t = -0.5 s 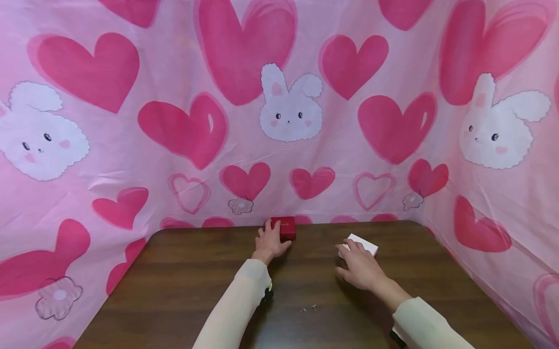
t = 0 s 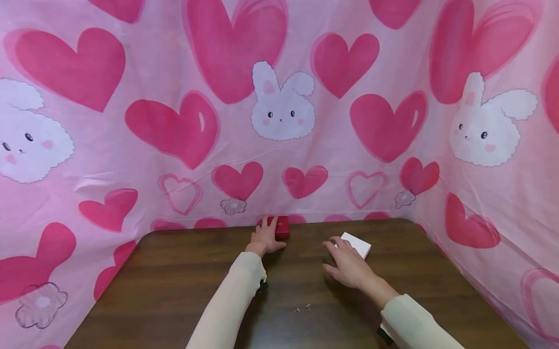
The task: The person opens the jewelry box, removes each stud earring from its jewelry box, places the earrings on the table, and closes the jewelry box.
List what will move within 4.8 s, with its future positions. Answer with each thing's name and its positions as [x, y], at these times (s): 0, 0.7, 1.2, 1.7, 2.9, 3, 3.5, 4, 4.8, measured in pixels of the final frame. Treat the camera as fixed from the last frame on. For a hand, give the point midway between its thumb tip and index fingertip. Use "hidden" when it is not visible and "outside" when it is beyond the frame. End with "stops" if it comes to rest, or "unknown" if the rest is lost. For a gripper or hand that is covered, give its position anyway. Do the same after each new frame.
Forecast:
red jewelry box lid: [279, 224] [280, 225] [280, 225] [278, 225] [279, 233] [279, 234] [281, 238] [281, 241] [283, 250]
red jewelry box base with black insert: [281, 237] [282, 236] [283, 236] [281, 236] [281, 246] [282, 247] [282, 251] [282, 256] [284, 265]
left hand: [281, 232] [278, 230] [275, 231] [273, 232] [274, 240] [276, 240] [277, 244] [277, 247] [279, 257]
right hand: [324, 257] [314, 252] [312, 248] [310, 246] [301, 240] [299, 240] [293, 242] [288, 244] [288, 255]

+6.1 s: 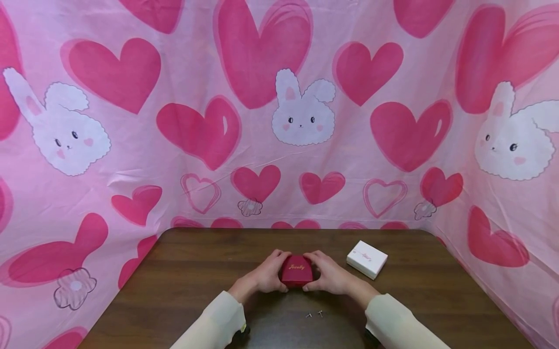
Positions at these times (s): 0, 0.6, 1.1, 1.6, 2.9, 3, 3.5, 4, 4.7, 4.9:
right hand: [302, 274] [302, 278] [298, 275] [291, 277] stops

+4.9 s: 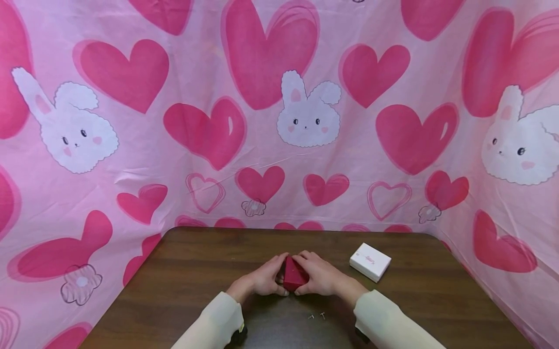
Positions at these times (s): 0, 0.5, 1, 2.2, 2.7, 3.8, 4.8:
red jewelry box lid: [296, 271] [297, 271] [298, 271] [299, 271] [300, 271] [305, 273] [308, 275]
right hand: [293, 278] [293, 277] [293, 276] [293, 275] [295, 275] [300, 279] [304, 280]

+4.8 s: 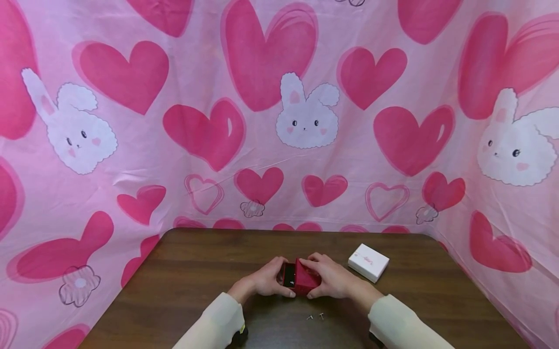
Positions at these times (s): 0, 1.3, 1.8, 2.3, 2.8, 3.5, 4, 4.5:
red jewelry box lid: [307, 275] [317, 275] [323, 275] [327, 272] [329, 269] [333, 269] [335, 269] [339, 269]
right hand: [303, 281] [314, 282] [317, 282] [320, 279] [324, 277] [329, 275] [332, 276] [334, 276]

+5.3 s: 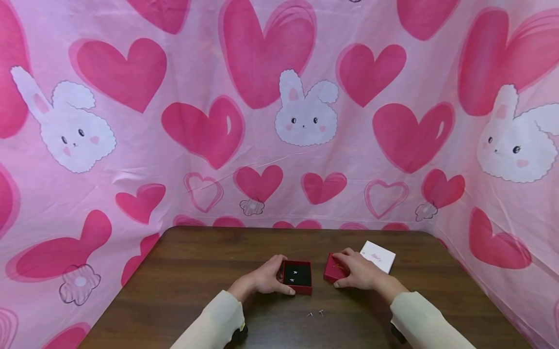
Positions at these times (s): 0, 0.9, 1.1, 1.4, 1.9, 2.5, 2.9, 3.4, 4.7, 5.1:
right hand: [335, 274] [333, 273] [332, 276] [331, 278] [324, 271] [315, 271] [308, 276] [299, 280] [294, 280] [294, 280]

